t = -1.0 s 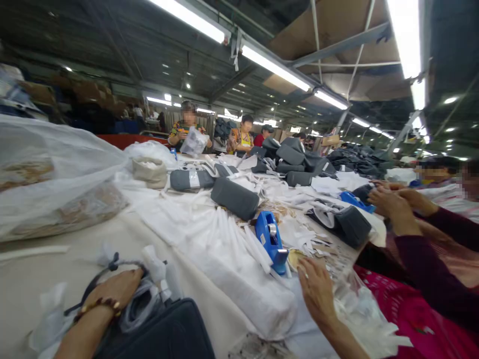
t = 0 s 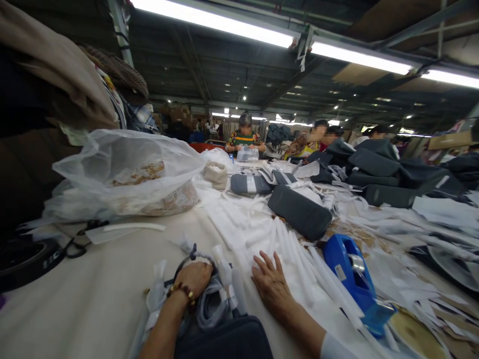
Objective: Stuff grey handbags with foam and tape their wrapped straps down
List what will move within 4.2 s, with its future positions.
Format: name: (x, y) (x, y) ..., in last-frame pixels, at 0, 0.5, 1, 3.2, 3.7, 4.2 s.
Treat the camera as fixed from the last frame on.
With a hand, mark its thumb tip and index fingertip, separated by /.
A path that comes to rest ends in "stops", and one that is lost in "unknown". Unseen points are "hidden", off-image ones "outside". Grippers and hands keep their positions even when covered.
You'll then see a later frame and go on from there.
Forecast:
grey handbag with wrapped straps: (221, 337) (216, 330) (212, 290) hidden (206, 338) (212, 308)
left hand: (212, 276)/(207, 275) (209, 273)/(205, 274) (204, 267)/(207, 277) unknown
right hand: (255, 274)/(251, 272) (241, 265)/(235, 260) (197, 249)/(196, 245) unknown

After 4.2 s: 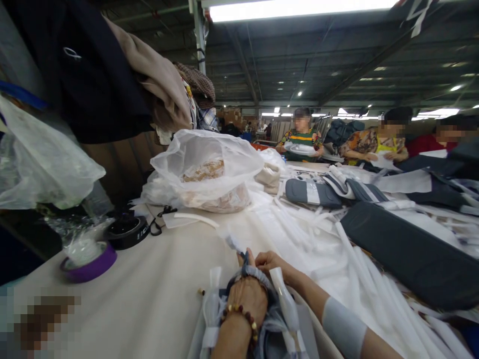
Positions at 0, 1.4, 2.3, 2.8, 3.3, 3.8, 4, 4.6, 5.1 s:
grey handbag with wrapped straps: (266, 344) outside outside outside outside outside outside outside outside
translucent plastic strip: (234, 244) (245, 292) outside outside outside outside outside outside outside
right hand: (248, 266)/(252, 269) (253, 296)/(249, 299) outside outside outside unknown

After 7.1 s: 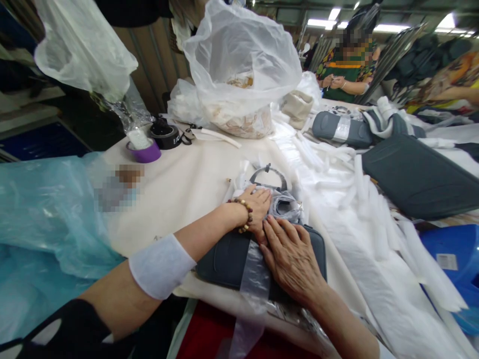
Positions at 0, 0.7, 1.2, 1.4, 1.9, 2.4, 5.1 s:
translucent plastic strip: (256, 274) (255, 285) (256, 284) (254, 290) (260, 271) (263, 250) (262, 249)
right hand: (264, 243)/(263, 224) (272, 271)/(267, 247) (264, 355)/(248, 339) outside/(244, 351) (275, 271)/(265, 273) (270, 232)/(270, 247) unknown

